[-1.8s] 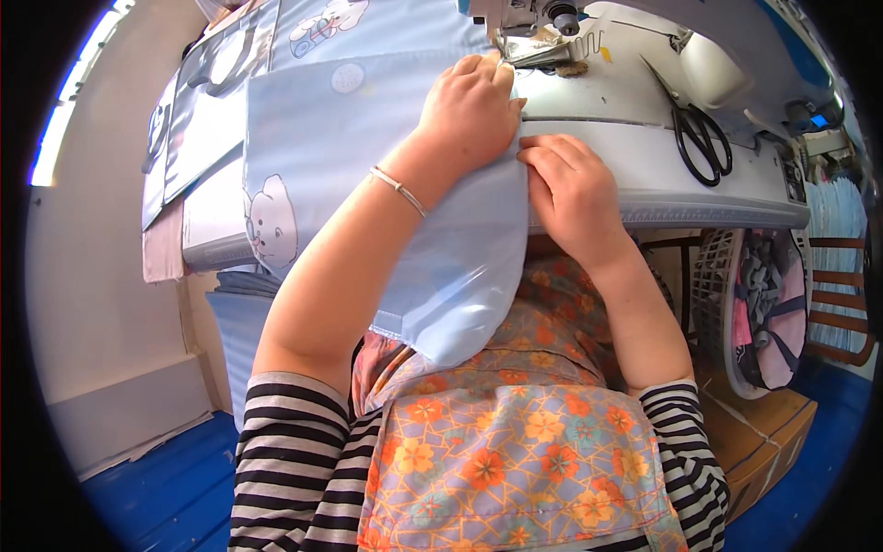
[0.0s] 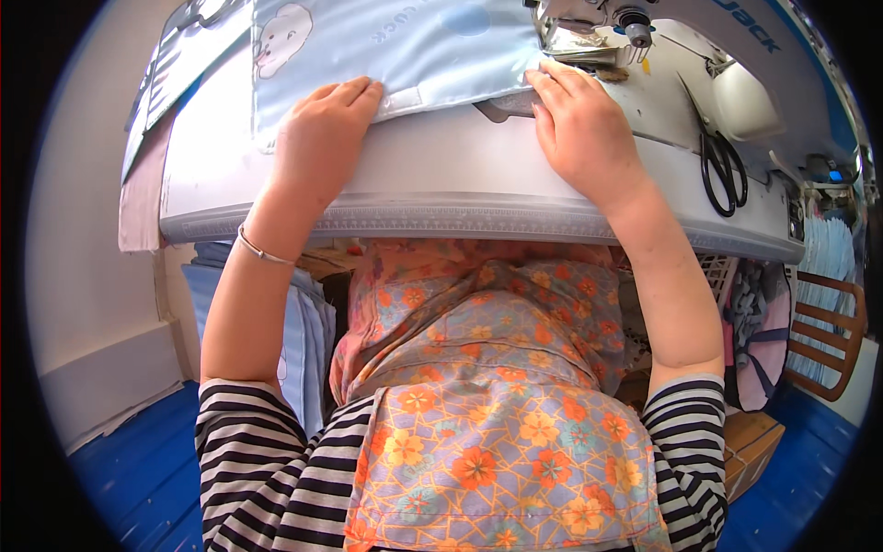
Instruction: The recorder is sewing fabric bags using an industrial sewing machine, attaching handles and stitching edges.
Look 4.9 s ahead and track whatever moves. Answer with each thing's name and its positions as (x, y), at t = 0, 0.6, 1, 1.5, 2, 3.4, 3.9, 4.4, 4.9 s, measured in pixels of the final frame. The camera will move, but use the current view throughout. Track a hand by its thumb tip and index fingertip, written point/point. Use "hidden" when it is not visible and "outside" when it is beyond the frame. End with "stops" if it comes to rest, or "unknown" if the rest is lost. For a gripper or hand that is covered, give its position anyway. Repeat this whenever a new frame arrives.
light blue fabric bag panel with puppy print: (393, 48) (382, 136) (366, 122) (372, 117) (375, 117) (381, 137) (369, 137) (374, 124) (386, 83)
grey webbing handle strap: hidden hidden hidden (740, 296) (769, 320) (397, 58) (322, 66) (324, 49) (357, 23)
left hand: (352, 114)/(373, 84) (531, 258)/(532, 216) (445, 253)/(471, 218) (421, 257)/(457, 222) (425, 261)/(461, 226) (291, 57)/(294, 27) (518, 94)/(531, 78) (504, 77)/(515, 46) (342, 25)/(351, 16)
right hand: (541, 105)/(532, 74) (566, 110)/(548, 85) (753, 278)/(756, 274) (735, 302)/(734, 302) (796, 325)/(795, 316) (557, 71)/(555, 82) (556, 79)/(546, 65) (555, 105)/(540, 84) (554, 106)/(535, 85)

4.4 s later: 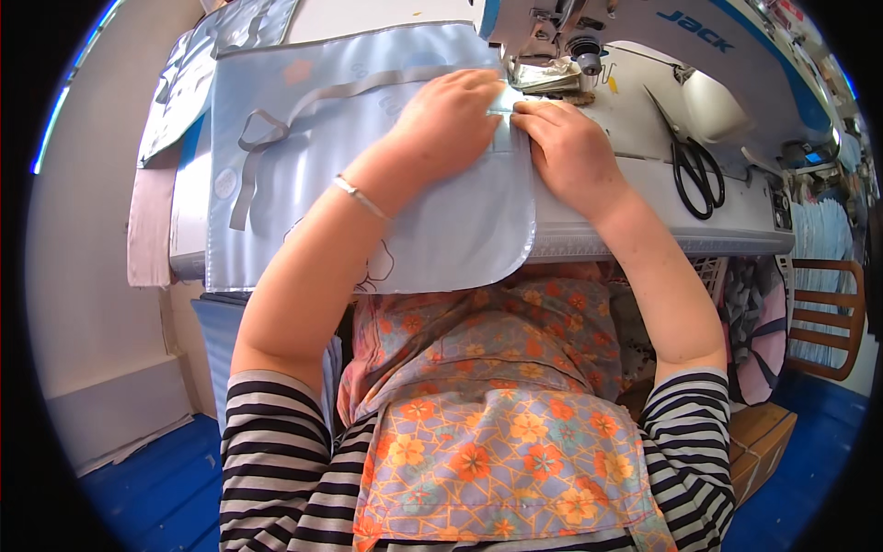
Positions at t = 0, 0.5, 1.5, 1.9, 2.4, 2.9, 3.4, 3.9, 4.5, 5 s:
light blue fabric bag panel with puppy print: (370, 163) (379, 125) (376, 130) (376, 130) (376, 130) (376, 130) (371, 120) (372, 103) (373, 76) (355, 127)
grey webbing handle strap: (320, 94) (349, 64) (373, 181) (368, 160) (332, 144) (301, 132) (301, 111) (305, 91) (453, 111) (453, 111)
left hand: (486, 111)/(495, 79) (335, 67)/(343, 58) (377, 194)/(381, 135) (369, 172)/(371, 104) (312, 146)/(309, 102) (287, 129)/(289, 101) (504, 152)/(517, 123) (491, 133)/(506, 107) (334, 155)/(359, 116) (314, 224)/(326, 191)
right hand: (535, 133)/(520, 114) (534, 135)/(514, 116) (506, 309)/(479, 254) (498, 253)/(468, 229) (584, 280)/(559, 262) (563, 123)/(553, 116) (543, 133)/(527, 118) (542, 131)/(520, 110) (539, 129)/(516, 107) (539, 130)/(512, 106)

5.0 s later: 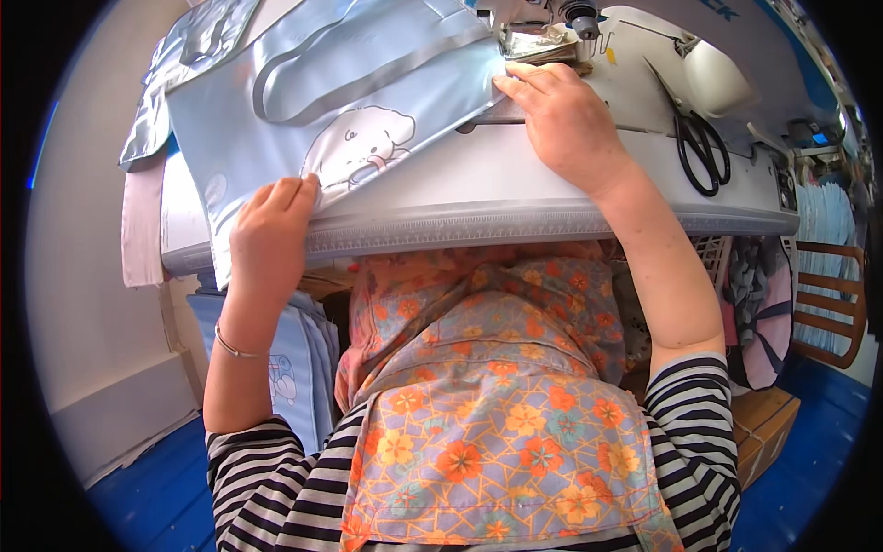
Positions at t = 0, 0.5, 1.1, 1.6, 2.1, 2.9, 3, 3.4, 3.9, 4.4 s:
light blue fabric bag panel with puppy print: (331, 110) (347, 152) (357, 160) (360, 150) (362, 152) (361, 125) (366, 110) (362, 81) (352, 41) (352, 41)
light blue fabric bag panel with bear print: (292, 366) (292, 366) (292, 366) (292, 366) (292, 366) (258, 377) (259, 368) (277, 378) (351, 223) (372, 224)
left hand: (299, 214)/(310, 179) (411, 294)/(424, 264) (480, 265)/(495, 246) (488, 275)/(504, 247) (479, 272)/(497, 235) (294, 321)/(297, 297) (297, 319)/(295, 302) (248, 308)/(247, 308) (486, 80)/(480, 79) (487, 88)/(496, 66)
right hand: (532, 104)/(502, 79) (531, 105)/(503, 79) (536, 149)/(516, 127) (534, 177)/(499, 153) (557, 225)/(521, 196) (557, 137)/(533, 124) (548, 133)/(528, 122) (522, 128)/(508, 113) (502, 222)/(468, 188) (513, 198)/(480, 180)

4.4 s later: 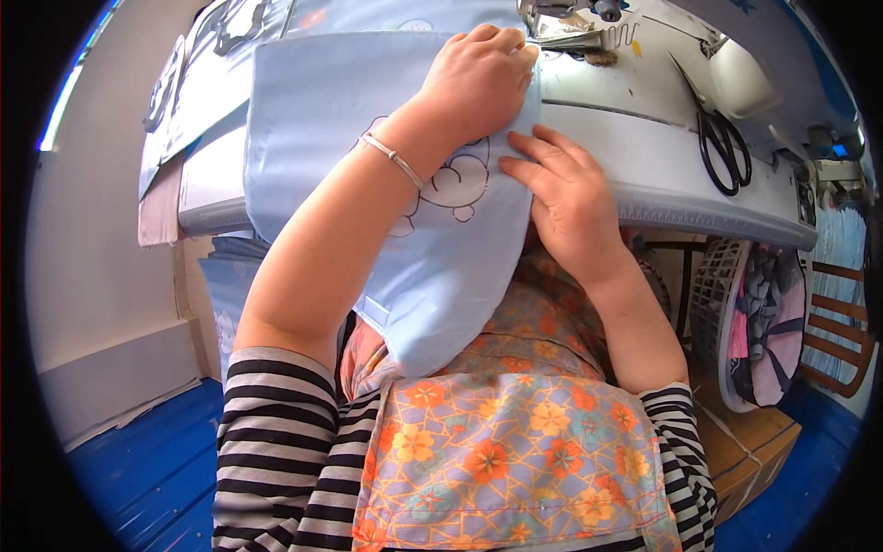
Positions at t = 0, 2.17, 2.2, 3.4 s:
light blue fabric bag panel with bear print: (393, 186) (354, 74) (353, 79) (467, 126)
left hand: (522, 74)/(531, 55) (379, 158)/(390, 134) (388, 171)/(397, 148) (473, 217)/(506, 159)
right hand: (540, 184)/(508, 160) (536, 90)/(522, 59) (535, 90)/(522, 59) (757, 309)/(756, 312)

